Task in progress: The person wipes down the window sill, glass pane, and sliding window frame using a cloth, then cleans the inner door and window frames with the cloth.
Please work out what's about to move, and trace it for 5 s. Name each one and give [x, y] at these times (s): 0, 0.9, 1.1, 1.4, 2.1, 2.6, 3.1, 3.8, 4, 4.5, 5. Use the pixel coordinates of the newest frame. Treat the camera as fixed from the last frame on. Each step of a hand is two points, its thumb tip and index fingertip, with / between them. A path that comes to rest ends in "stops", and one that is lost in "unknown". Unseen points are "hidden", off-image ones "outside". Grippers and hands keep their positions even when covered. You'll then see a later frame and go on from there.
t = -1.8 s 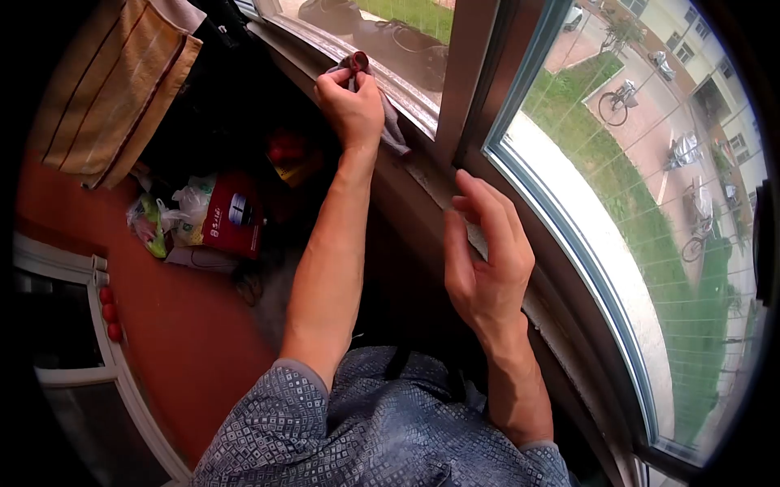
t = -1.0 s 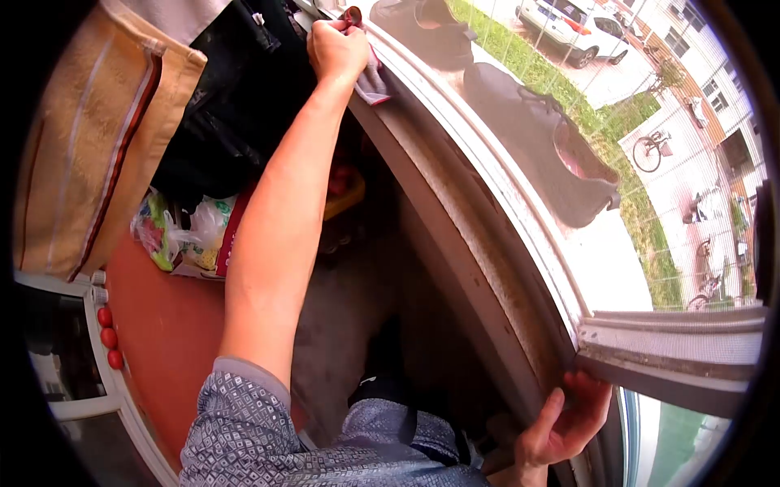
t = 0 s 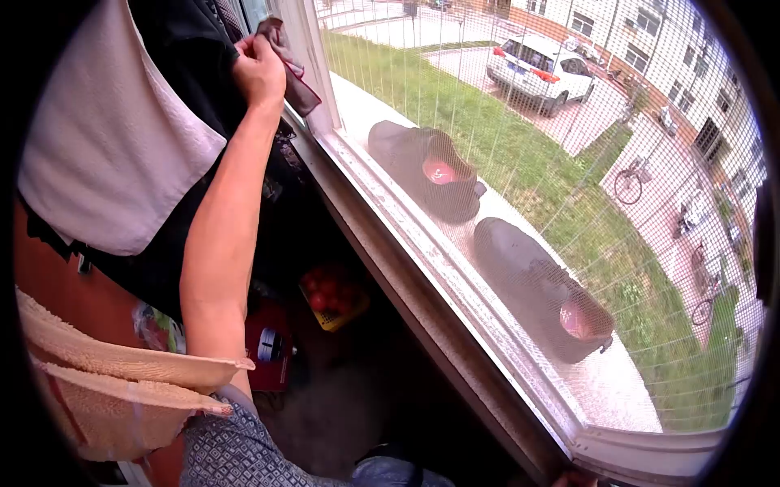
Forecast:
gray cleaning cloth with red trim: [290, 71] [321, 157] [364, 210] [523, 411] hidden hidden hidden hidden hidden hidden hidden
left hand: [263, 33]/[260, 37] [315, 148]/[317, 142] [350, 196]/[355, 182] [516, 427]/[518, 407] unknown
right hand: [563, 479]/[593, 472] [561, 477]/[578, 471] [561, 478]/[583, 469] [562, 478]/[590, 467] [557, 480]/[592, 467] [556, 480]/[595, 465] outside/[595, 469] outside/[588, 479] outside/[586, 484] outside/[593, 479] [558, 484]/[592, 475]

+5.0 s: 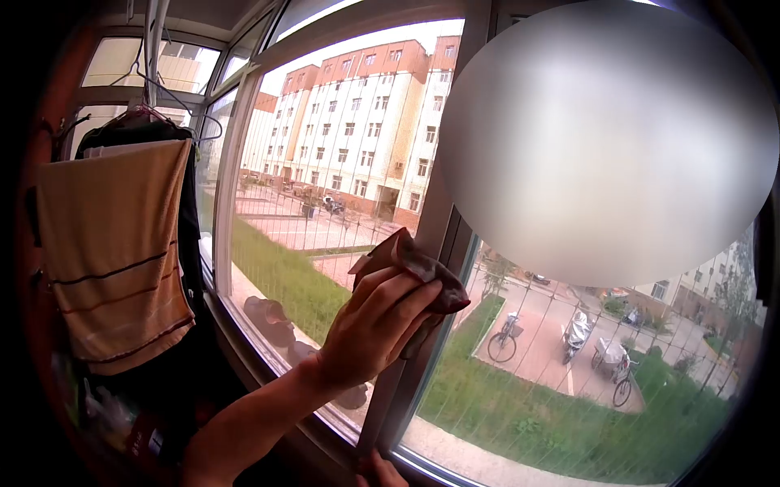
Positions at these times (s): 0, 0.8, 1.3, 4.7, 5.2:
gray cleaning cloth with red trim: [412, 268] [478, 121] [474, 124] hidden hidden
left hand: [423, 312]/[433, 283] [495, 145]/[509, 130] [502, 121]/[506, 106] unknown

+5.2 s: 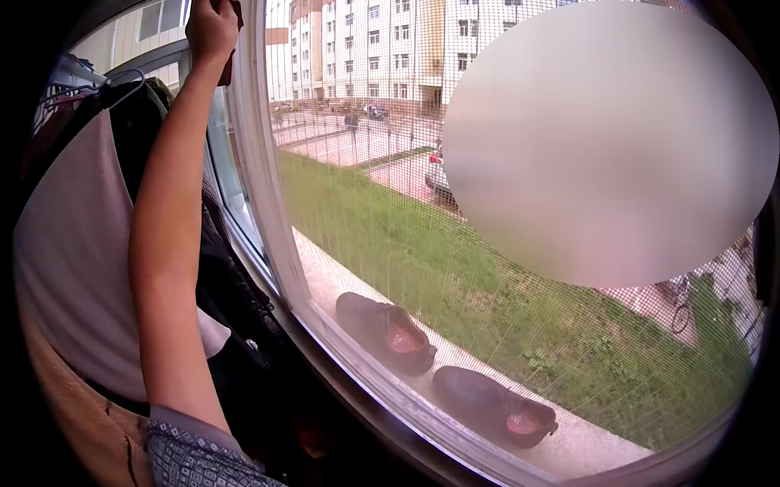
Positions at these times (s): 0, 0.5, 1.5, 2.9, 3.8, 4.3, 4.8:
gray cleaning cloth with red trim: hidden hidden [363, 403] outside outside outside outside

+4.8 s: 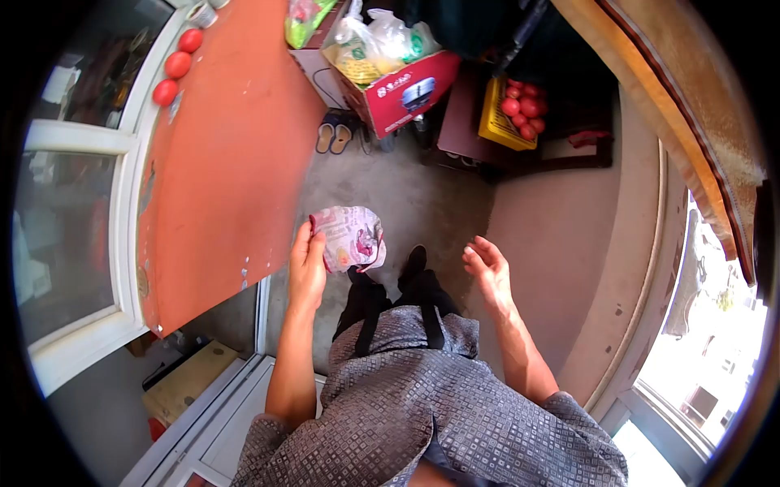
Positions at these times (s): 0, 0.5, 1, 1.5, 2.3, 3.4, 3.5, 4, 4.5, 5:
gray cleaning cloth with red trim: [349, 237] [312, 240] [242, 276] [230, 304] [197, 326] [112, 169] [110, 160] [91, 154] hidden hidden
left hand: [318, 233]/[323, 219] [306, 276]/[307, 244] [242, 310]/[238, 285] [220, 320]/[227, 310] [201, 346]/[200, 345] [106, 329]/[110, 334] stops
right hand: [467, 251]/[474, 238] [361, 249]/[359, 241] [249, 292]/[236, 275] [240, 315]/[228, 310] [192, 312]/[193, 309] [119, 183]/[111, 182] [116, 160]/[110, 155] [96, 166]/[85, 152] unknown

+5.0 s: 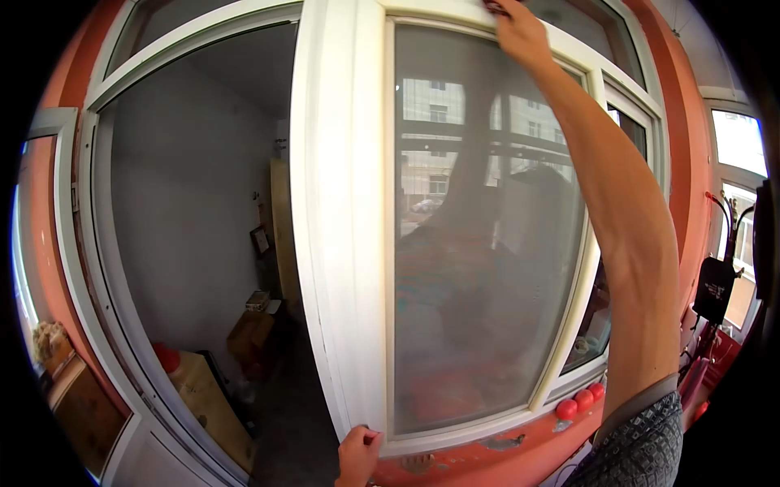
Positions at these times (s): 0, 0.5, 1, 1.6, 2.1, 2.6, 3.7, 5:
gray cleaning cloth with red trim: [494, 6] [432, 225] [358, 423] [352, 351] [361, 448] [313, 358] [340, 442] outside
left hand: [381, 435]/[373, 438] [381, 436]/[373, 437] [356, 475]/[349, 476] outside outside outside outside outside
right hand: [499, 14]/[493, 1] [363, 28]/[350, 17] [383, 427]/[364, 421] [374, 371]/[356, 362] [381, 452]/[371, 449] [347, 378]/[327, 369] [354, 440]/[347, 439] outside

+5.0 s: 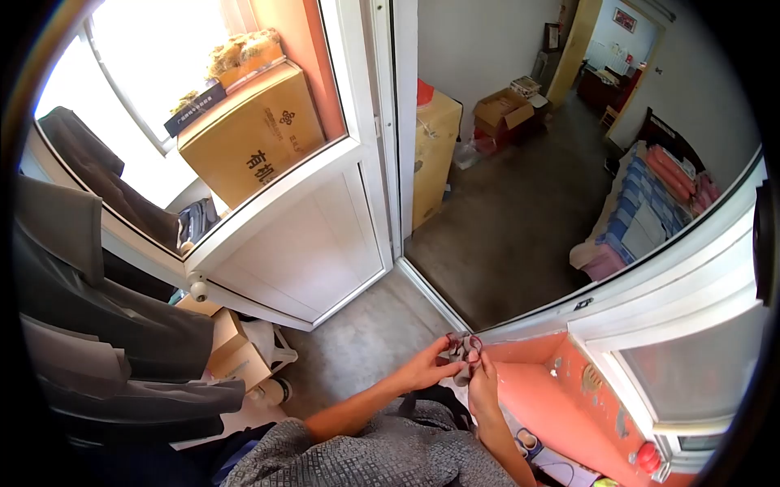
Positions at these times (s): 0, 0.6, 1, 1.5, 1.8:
gray cleaning cloth with red trim: [463, 354] [408, 283] [357, 151] [373, 169] [419, 201]
left hand: [461, 364]/[462, 342] [405, 280]/[394, 262] [354, 147]/[350, 137] [375, 180]/[374, 170] [417, 194]/[408, 194]
right hand: [469, 354]/[464, 348] [475, 336]/[471, 328] [484, 307]/[481, 305] [439, 273]/[439, 272] [426, 218]/[437, 202]

